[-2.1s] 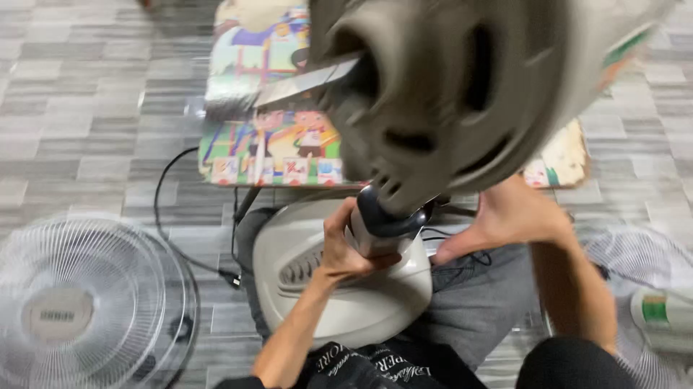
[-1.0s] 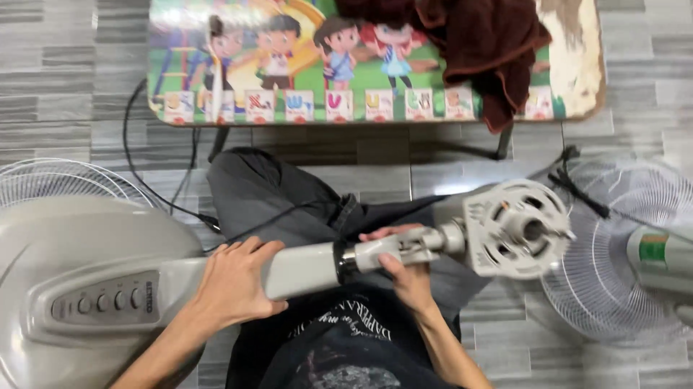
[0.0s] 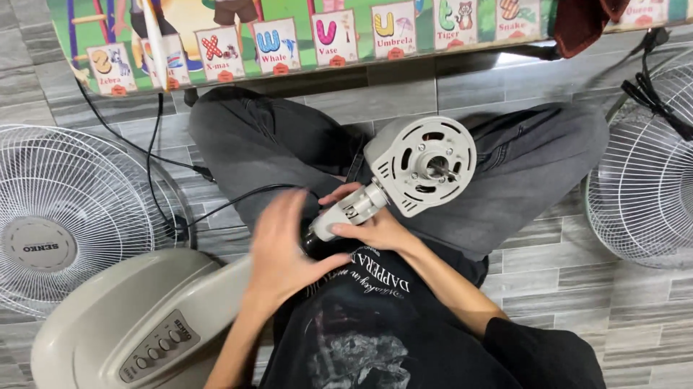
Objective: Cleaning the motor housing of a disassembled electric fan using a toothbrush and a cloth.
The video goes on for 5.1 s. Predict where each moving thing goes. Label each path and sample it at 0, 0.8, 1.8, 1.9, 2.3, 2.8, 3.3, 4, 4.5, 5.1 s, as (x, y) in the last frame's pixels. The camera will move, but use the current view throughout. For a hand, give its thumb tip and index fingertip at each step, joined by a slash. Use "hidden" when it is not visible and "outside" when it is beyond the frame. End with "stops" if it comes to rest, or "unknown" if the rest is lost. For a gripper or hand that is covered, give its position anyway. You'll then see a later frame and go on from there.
grey electric fan body: (298, 246) (293, 259) (282, 261) (280, 258) (284, 267) (286, 268) (285, 265) (280, 266) stops
white and orange toothbrush: (155, 41) (155, 41) (538, 54) (558, 84) (449, 241) (430, 231) (420, 216) (419, 215) (430, 208) (437, 186)
left hand: (353, 255)/(306, 191) (390, 210)/(371, 201) (374, 222)/(348, 212) (375, 221)/(349, 208) (377, 233)/(362, 210) (371, 233)/(363, 212) (374, 231)/(362, 212) (373, 229)/(362, 209) (371, 231)/(359, 211) (370, 231)/(357, 213)
right hand: (329, 237)/(331, 198) (207, 150)/(223, 110) (555, 106)/(548, 77) (579, 137)/(564, 110) (449, 258)/(448, 250) (432, 253)/(433, 248) (423, 234)/(427, 244) (420, 236)/(425, 228) (433, 229)/(433, 226) (434, 210)/(435, 210)

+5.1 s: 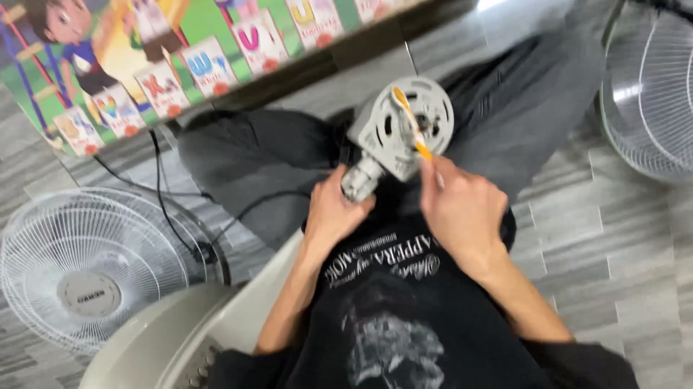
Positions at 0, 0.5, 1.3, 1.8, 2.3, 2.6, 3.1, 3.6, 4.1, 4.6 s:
white and orange toothbrush: (418, 138) (427, 190) (445, 184) (429, 195) (448, 186) (429, 189) (463, 173) (465, 160) (462, 160) (452, 147)
right hand: (424, 165)/(430, 165) (439, 215)/(444, 216) (456, 201)/(459, 196) (442, 213)/(445, 210) (462, 205)/(466, 202) (442, 209)/(445, 205) (473, 190)/(475, 192) (476, 182)/(478, 178) (471, 182)/(473, 176) (459, 168)/(459, 167)

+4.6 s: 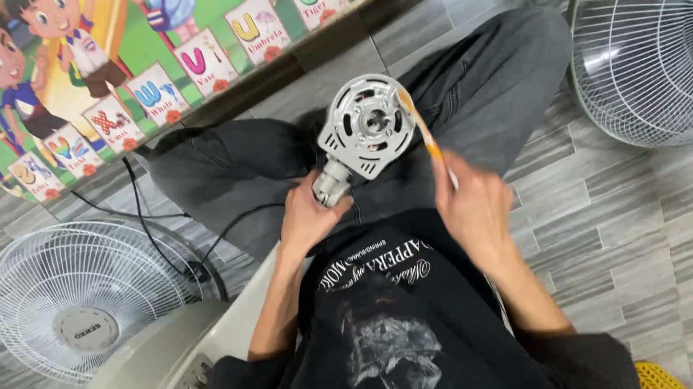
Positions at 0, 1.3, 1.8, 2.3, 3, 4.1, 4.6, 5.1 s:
white and orange toothbrush: (429, 142) (430, 147) (410, 180) (378, 145) (426, 192) (415, 192) (399, 188) (384, 154)
right hand: (437, 162)/(439, 160) (443, 168)/(443, 162) (428, 196)/(429, 195) (392, 166)/(398, 161) (441, 211)/(445, 202) (430, 211)/(431, 210) (417, 205)/(426, 210) (404, 169)/(404, 161)

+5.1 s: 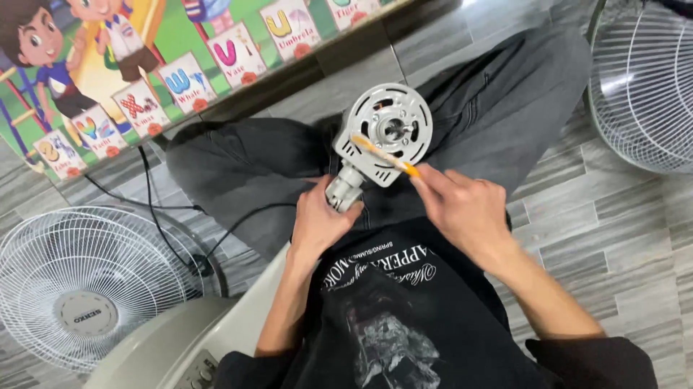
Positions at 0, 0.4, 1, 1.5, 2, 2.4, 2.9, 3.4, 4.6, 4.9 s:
grey electric fan body: (275, 268) (274, 267) (277, 269) (275, 266) (274, 265) (276, 268) (277, 269) (279, 283) (299, 280) (299, 277)
white and orange toothbrush: (398, 163) (434, 192) (399, 111) (400, 86) (405, 88) (417, 100) (447, 165) (500, 154) (479, 204) (476, 226)
left hand: (360, 207)/(343, 191) (361, 208)/(343, 193) (356, 208)/(340, 194) (352, 209)/(339, 196) (352, 207)/(338, 196) (353, 208)/(339, 191) (361, 209)/(341, 199) (362, 225)/(343, 204) (378, 239)/(363, 211) (379, 237)/(361, 217)
right hand: (417, 179)/(417, 171) (449, 213)/(455, 212) (423, 97)/(442, 98) (409, 74)/(428, 51) (426, 75)/(441, 65) (433, 96)/(452, 99) (466, 177)/(471, 182) (511, 167)/(509, 172) (485, 218)/(489, 220) (489, 244)/(495, 237)

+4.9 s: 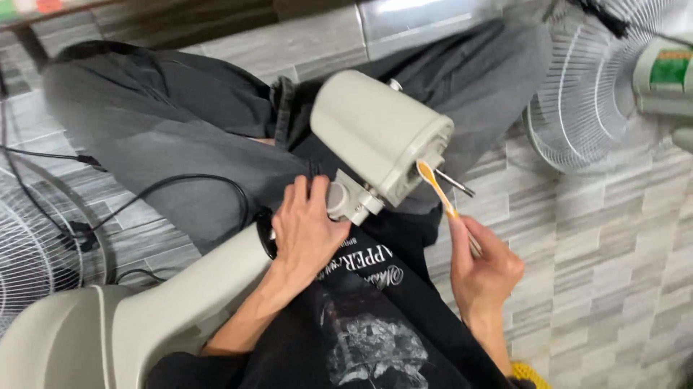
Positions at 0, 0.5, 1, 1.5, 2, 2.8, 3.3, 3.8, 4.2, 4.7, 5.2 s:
white and orange toothbrush: (447, 205) (454, 200) (477, 173) (445, 175) (437, 113) (470, 98) (472, 105) (481, 100) (488, 106) (481, 115) (486, 113)
right hand: (459, 223)/(464, 217) (466, 214)/(474, 214) (501, 185)/(517, 188) (450, 190)/(442, 208) (401, 175)/(425, 112) (434, 131)/(459, 155) (414, 159)/(459, 161) (425, 152)/(460, 153) (432, 141)/(460, 155) (420, 146)/(453, 154) (409, 156)/(452, 154)

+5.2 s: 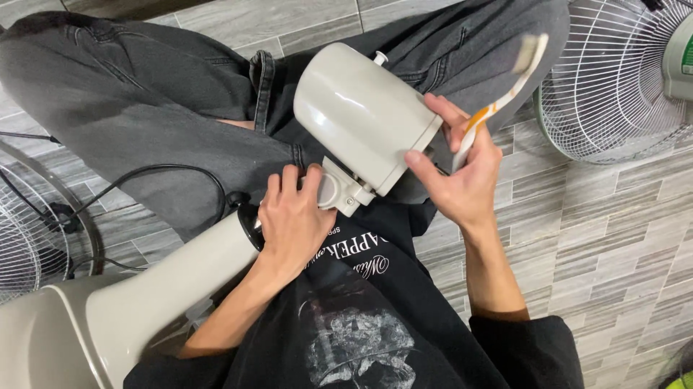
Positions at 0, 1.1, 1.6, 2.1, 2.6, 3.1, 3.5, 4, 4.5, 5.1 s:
grey electric fan body: (225, 246) (244, 245) (254, 242) (257, 240) (254, 244) (255, 237) (240, 225) (237, 216) (227, 206) (224, 204)
white and orange toothbrush: (493, 108) outside (596, 104) (519, 158) (463, 198) (462, 211) (441, 175) (363, 92) (410, 66) (350, 73)
left hand: (320, 199)/(315, 171) (336, 201)/(331, 167) (344, 196)/(335, 173) (342, 196)/(330, 170) (342, 221)/(316, 167) (322, 199)/(300, 178) (308, 168)/(276, 152) (294, 138)/(254, 127) (285, 129)/(245, 120) (283, 122)/(245, 118)
right hand: (404, 152)/(451, 151) (588, 11)/(618, 60) unknown

